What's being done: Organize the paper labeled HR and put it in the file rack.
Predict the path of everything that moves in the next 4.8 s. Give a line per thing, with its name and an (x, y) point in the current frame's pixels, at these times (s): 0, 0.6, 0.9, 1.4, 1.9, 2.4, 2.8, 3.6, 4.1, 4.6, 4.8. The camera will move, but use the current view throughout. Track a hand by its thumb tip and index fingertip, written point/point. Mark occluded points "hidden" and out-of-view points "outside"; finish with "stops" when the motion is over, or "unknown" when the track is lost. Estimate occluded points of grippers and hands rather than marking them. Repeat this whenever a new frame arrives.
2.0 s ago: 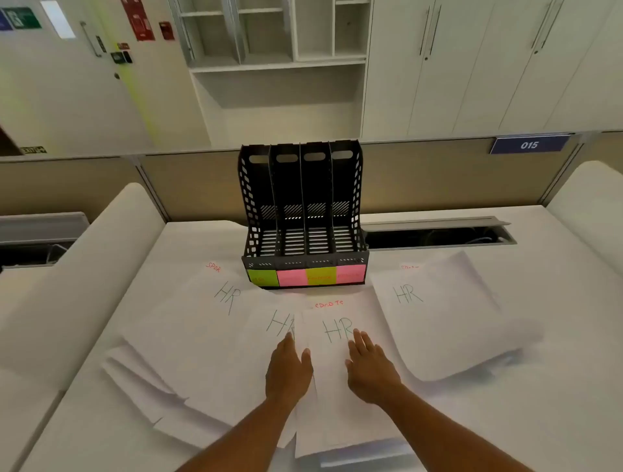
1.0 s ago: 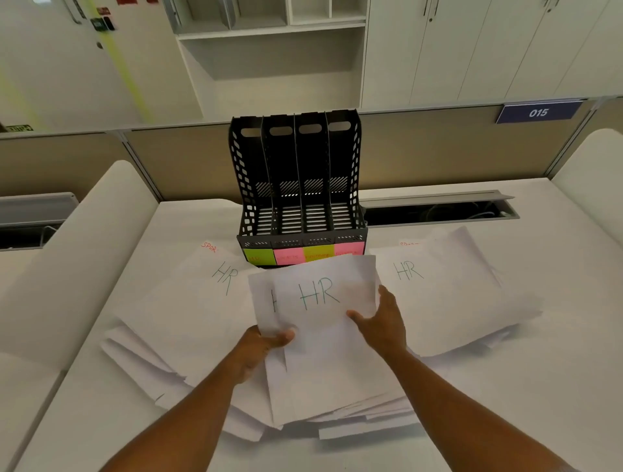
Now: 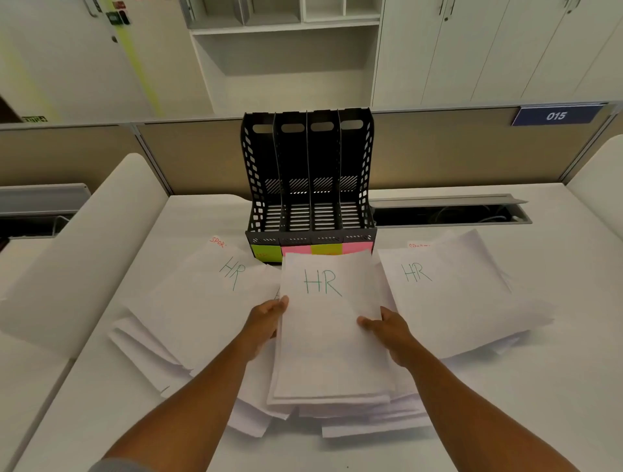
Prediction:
stack of white papers labeled HR: (329, 326) (322, 333) (311, 324) (331, 334) (324, 328) (319, 328) (332, 329) (332, 318) (334, 323) stops
left hand: (287, 298)/(289, 305) (257, 310)/(253, 313) (257, 301)/(265, 307) (254, 316)/(232, 297) (239, 312)/(240, 310) (327, 306)/(324, 312) (343, 312)/(344, 309) (308, 295)/(303, 298) (308, 300)/(300, 302) (306, 294)/(304, 296) (305, 278)/(296, 281)
right hand: (358, 317)/(362, 313) (351, 329)/(356, 320) (340, 323)/(345, 320) (358, 323)/(362, 317) (351, 318)/(355, 310) (349, 300)/(352, 306) (353, 294)/(357, 302) (366, 289)/(366, 294) (412, 313)/(415, 313) (327, 309)/(337, 312) (306, 313)/(315, 316)

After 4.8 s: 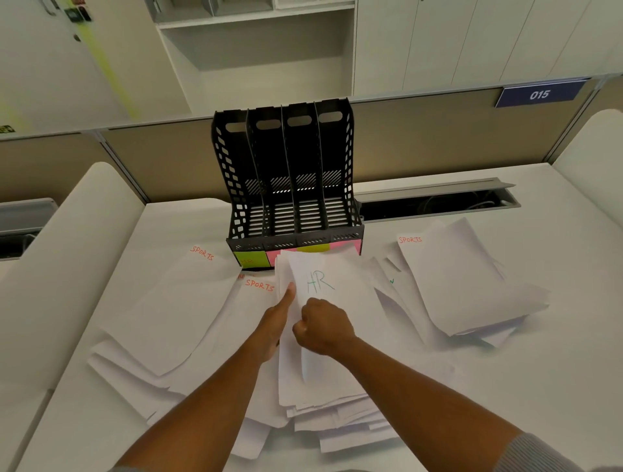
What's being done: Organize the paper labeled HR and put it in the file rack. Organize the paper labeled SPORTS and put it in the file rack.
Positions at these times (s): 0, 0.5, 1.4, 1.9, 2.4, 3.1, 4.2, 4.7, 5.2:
stack of white papers labeled HR: (329, 329) (326, 323) (307, 247) (309, 258) (299, 256) (260, 182) (241, 183) (236, 196) (236, 196)
stack of white papers labeled SPORTS: (234, 346) (234, 346) (234, 346) (234, 346) (234, 346) (234, 346) (234, 346) (234, 346) (265, 328)
left hand: (292, 285)/(283, 287) (298, 301)/(295, 297) (294, 247)/(282, 242) (288, 249)/(276, 242) (281, 257)/(272, 252) (242, 270)/(236, 267) (232, 288)/(214, 280) (217, 294)/(211, 279) (291, 301)/(288, 284)
right hand: (296, 322)/(306, 324) (321, 305)/(334, 289) (337, 249)/(345, 245) (337, 258)/(343, 249) (333, 267)/(338, 265) (289, 195)/(285, 209) (247, 210)/(254, 209) (249, 249)/(255, 253) (279, 292)/(282, 292)

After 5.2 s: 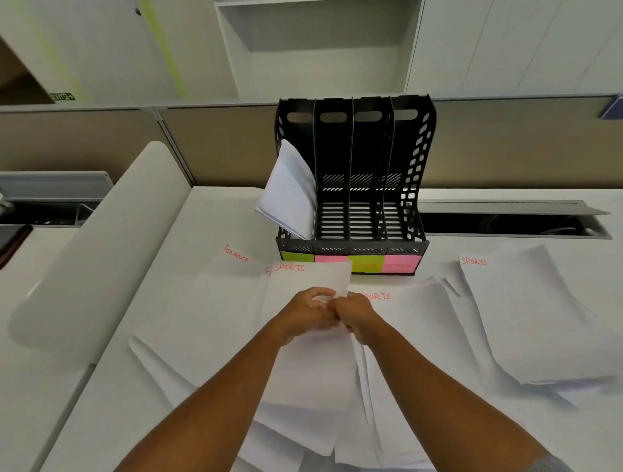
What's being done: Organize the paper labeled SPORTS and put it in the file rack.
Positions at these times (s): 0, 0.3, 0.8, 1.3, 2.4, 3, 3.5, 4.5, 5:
stack of white papers labeled SPORTS: (310, 341) (327, 349) (313, 361) (291, 358) (318, 354) (316, 349) (315, 351) (310, 353) (329, 350)
left hand: (341, 316)/(337, 295) (293, 308)/(278, 299) (294, 310)/(280, 318) (268, 318)/(254, 318) (293, 307)/(294, 306) (289, 325)/(279, 320) (284, 326)/(275, 318) (302, 312)/(290, 300) (306, 307)/(304, 298)
right hand: (327, 303)/(329, 302) (360, 314)/(363, 307) (350, 332)/(355, 325) (354, 334)/(383, 317) (303, 313)/(303, 309) (372, 324)/(384, 316) (387, 336)/(392, 337) (340, 270)/(342, 290) (311, 298)/(310, 294)

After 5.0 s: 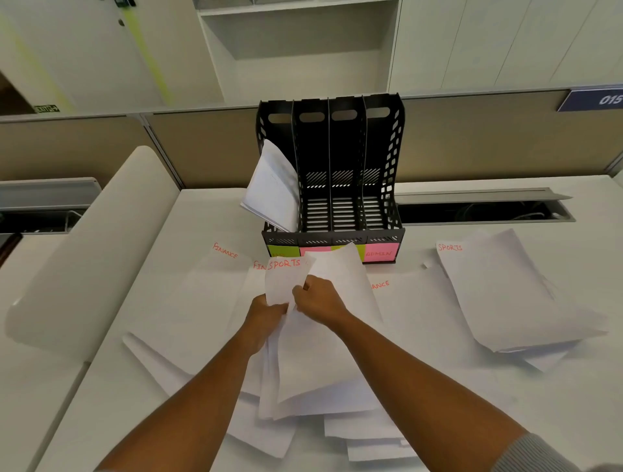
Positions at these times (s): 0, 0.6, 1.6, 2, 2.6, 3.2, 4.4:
stack of white papers labeled SPORTS: (316, 336) (322, 329) (391, 342) (404, 345) (399, 343) (392, 345) (376, 331)
left hand: (291, 293)/(289, 286) (294, 301)/(285, 296) (367, 306)/(355, 304) (376, 309)/(361, 306) (365, 307)/(352, 304) (358, 308)/(346, 303) (339, 301)/(333, 300)
right hand: (295, 285)/(296, 282) (321, 292)/(319, 295) (462, 321)/(476, 307) (484, 348)/(490, 314) (481, 307)/(479, 306) (444, 303)/(446, 307) (386, 297)/(407, 289)

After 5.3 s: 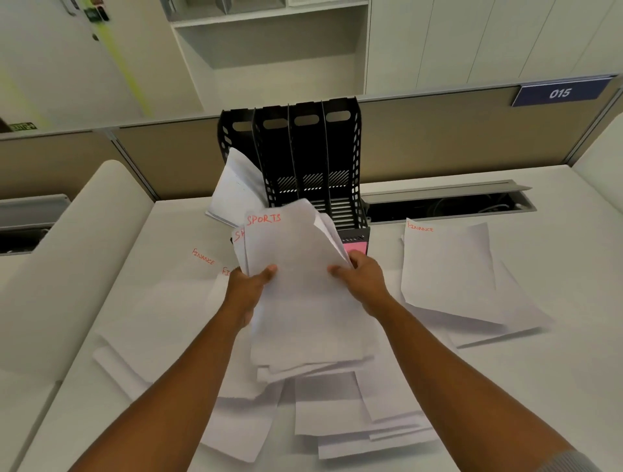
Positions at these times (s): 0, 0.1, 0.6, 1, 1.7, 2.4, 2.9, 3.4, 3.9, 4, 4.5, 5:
stack of white papers labeled SPORTS: (304, 290) (300, 268) (301, 238) (304, 255) (299, 265) (301, 264) (303, 264) (303, 244) (298, 246) (297, 221) (293, 185) (268, 165)
stack of white papers labeled FINANCE: (331, 399) (331, 399) (331, 399) (331, 399) (331, 399) (331, 399) (331, 399) (331, 399) (331, 399) (331, 399) (331, 399) (269, 313)
left hand: (274, 266)/(267, 260) (273, 247)/(259, 242) (295, 231)/(276, 217) (289, 245)/(273, 236) (231, 221)/(254, 221) (249, 210)/(250, 220) (273, 228)/(266, 223) (288, 247)/(268, 232) (281, 260)/(272, 255) (276, 254)/(269, 254) (295, 300)/(287, 295) (307, 305)/(297, 298)
right hand: (330, 267)/(336, 261) (330, 249)/(337, 245) (327, 234)/(342, 224) (334, 250)/(341, 243) (329, 254)/(334, 249) (326, 252)/(333, 244) (329, 242)/(333, 235) (322, 250)/(331, 236) (332, 252)/(330, 248) (339, 231)/(335, 234) (324, 197)/(316, 192) (287, 187)/(286, 181)

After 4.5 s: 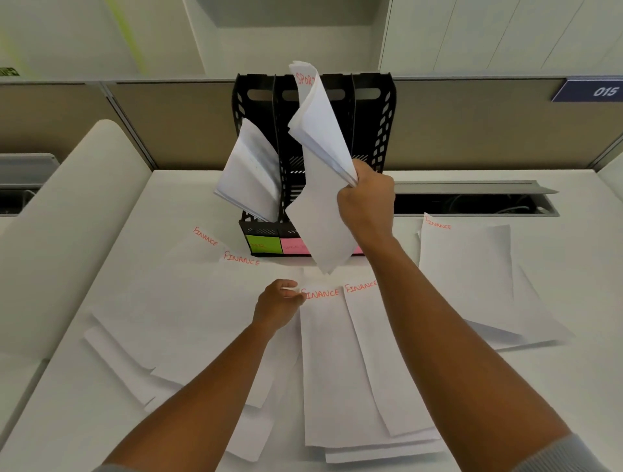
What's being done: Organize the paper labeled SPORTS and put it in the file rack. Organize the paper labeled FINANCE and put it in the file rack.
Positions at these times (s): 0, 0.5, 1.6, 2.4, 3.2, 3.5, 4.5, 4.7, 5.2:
stack of white papers labeled SPORTS: (321, 170) (293, 144) (286, 175) stops
stack of white papers labeled FINANCE: (339, 365) (338, 368) (323, 356) (328, 364) (328, 342) (318, 333) (286, 321) (287, 316) (297, 316)
left hand: (305, 292)/(296, 286) (316, 298)/(305, 288) (295, 287)/(295, 291) (320, 301)/(302, 296) (309, 280)/(309, 287) (291, 279)/(286, 277) (231, 286)/(236, 290) (240, 284)/(248, 289) (253, 277)/(263, 279)
right hand: (354, 187)/(346, 179) (311, 171)/(310, 163) (336, 214)/(337, 211) (336, 320)/(345, 297) (302, 307)/(301, 301) (335, 277)/(364, 274) (317, 301)/(322, 292) (316, 299)/(324, 288) (321, 295)/(330, 287)

